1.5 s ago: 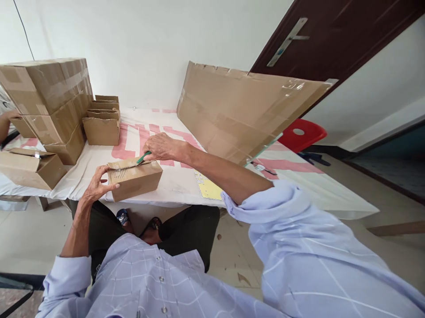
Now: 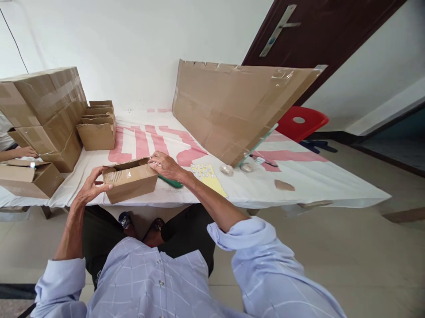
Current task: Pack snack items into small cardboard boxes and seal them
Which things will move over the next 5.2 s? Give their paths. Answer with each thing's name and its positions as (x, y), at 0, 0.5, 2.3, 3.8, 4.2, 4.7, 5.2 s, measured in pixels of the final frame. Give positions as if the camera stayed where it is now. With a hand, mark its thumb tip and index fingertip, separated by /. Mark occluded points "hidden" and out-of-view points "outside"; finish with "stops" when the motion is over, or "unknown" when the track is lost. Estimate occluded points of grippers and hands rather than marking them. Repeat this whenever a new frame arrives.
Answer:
left hand: (112, 185)/(110, 169) (115, 185)/(112, 164) (118, 192)/(112, 162) (122, 188)/(115, 163) (122, 188)/(114, 161) (117, 186)/(110, 162) (114, 195)/(108, 170)
right hand: (150, 164)/(146, 166) (150, 168)/(150, 171) (142, 153)/(145, 154) (113, 153)/(114, 157) (115, 154)/(118, 162) (110, 175)/(103, 179) (134, 186)/(128, 180)

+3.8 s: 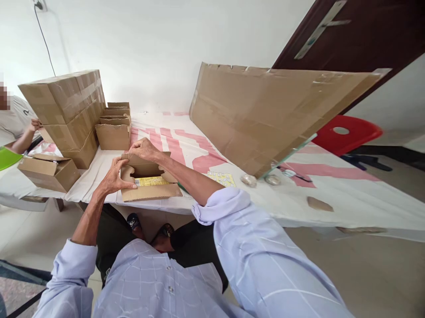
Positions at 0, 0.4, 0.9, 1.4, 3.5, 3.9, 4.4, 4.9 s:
small cardboard box: (147, 177) (147, 178) (145, 179) (149, 180) (159, 154) stops
yellow snack box: (150, 181) (150, 181) (150, 181) (151, 183) (150, 150) (146, 167) (135, 166) (135, 175)
left hand: (137, 188)/(131, 162) (137, 188)/(130, 161) (132, 185)/(126, 161) (128, 194)/(123, 169) unknown
right hand: (130, 153)/(131, 156) (132, 153)/(134, 161) (126, 174)/(119, 177) (148, 187)/(143, 181) (165, 145)/(160, 136) (156, 153)/(152, 144) (149, 167)/(145, 155) (148, 174)/(145, 165)

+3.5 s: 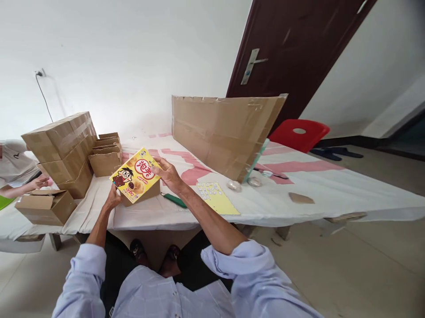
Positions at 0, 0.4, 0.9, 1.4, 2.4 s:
yellow snack box: (136, 175) (137, 190) (127, 189) (130, 199) (125, 172)
right hand: (147, 169)/(145, 162) (143, 176)/(141, 169) (140, 189)/(137, 179) (141, 196)/(139, 188) (142, 174)/(138, 157)

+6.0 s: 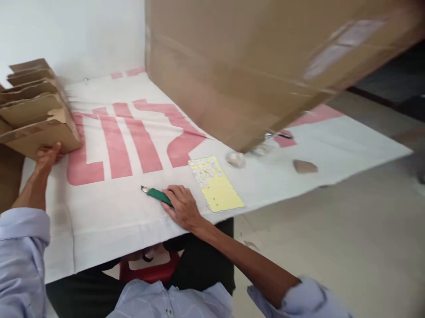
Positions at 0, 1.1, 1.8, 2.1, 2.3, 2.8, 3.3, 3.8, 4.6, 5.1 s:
small cardboard box: (41, 134) (44, 151) stops
green utility knife: (159, 196) (173, 180) (170, 192) (169, 193) (164, 192) (168, 192) (169, 191) (166, 190) hidden hidden
small cardboard box: outside outside outside outside outside outside (41, 210) (107, 188) (129, 177) (133, 181)
small white sticker: hidden hidden hidden hidden hidden hidden hidden hidden (88, 235) (92, 245)
left hand: (63, 140)/(62, 152) (81, 167)/(73, 163) (58, 264)/(48, 247) outside outside outside outside (64, 276)/(45, 216) (109, 289)/(66, 230) (121, 275)/(83, 228)
right hand: (164, 201)/(161, 193) (178, 188)/(177, 185) (173, 201)/(172, 196) (172, 201)/(171, 198) (172, 199)/(170, 195) (172, 199)/(171, 195) (173, 198)/(172, 195) (171, 197)/(168, 192) (145, 239)/(134, 202) (85, 256)/(87, 245)

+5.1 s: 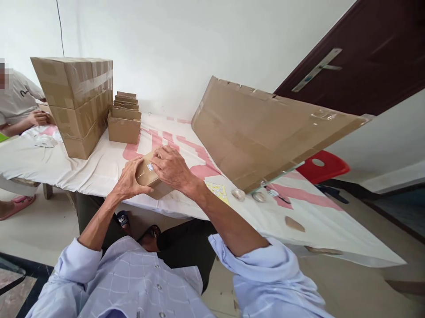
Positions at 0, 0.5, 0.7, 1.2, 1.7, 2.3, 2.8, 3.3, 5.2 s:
small cardboard box: (157, 178) (156, 178) (158, 177) (159, 177) (158, 176) (159, 176) (160, 176) (161, 177) (148, 170)
small white sticker: (150, 166) (150, 167) (150, 166) (151, 166) (150, 166) (151, 165) (152, 165) (153, 165) (249, 187)
left hand: (152, 192)/(147, 159) (153, 192)/(148, 160) (153, 192)/(148, 159) (154, 192)/(149, 159) (153, 191)/(148, 160) (153, 191)/(148, 160) (154, 190)/(148, 160) (154, 190)/(150, 159) (131, 188)/(125, 158)
right hand: (151, 163)/(147, 166) (151, 164)/(149, 168) (152, 165)/(151, 169) (153, 164)/(154, 168) (152, 164)/(153, 167) (152, 164)/(155, 170) (153, 164)/(155, 170) (153, 163)/(152, 167) (246, 189)/(248, 193)

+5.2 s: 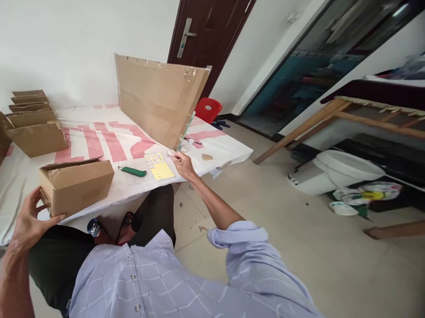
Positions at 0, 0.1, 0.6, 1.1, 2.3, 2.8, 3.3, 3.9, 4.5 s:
small cardboard box: (77, 185) (75, 186) (74, 188) (74, 189) (75, 188) (74, 189) (74, 198) (76, 202) (53, 209)
small white sticker: (170, 155) (171, 161) (159, 162) (160, 162) (158, 164) (158, 166) hidden hidden hidden
left hand: (68, 214)/(46, 185) (68, 215)/(46, 185) (66, 216)/(46, 186) (66, 217)/(43, 187) (66, 218)/(44, 187) (66, 218)/(43, 188) (64, 226)/(46, 198) (59, 225)/(35, 196) (21, 234)/(15, 202)
right hand: (169, 157)/(171, 159) (168, 162)/(170, 164) (159, 163)/(160, 164) (159, 162)/(160, 164) (158, 165)/(159, 168) (159, 166)/(158, 170) (159, 168)/(156, 171) (107, 188)/(100, 185) (96, 197)/(90, 191)

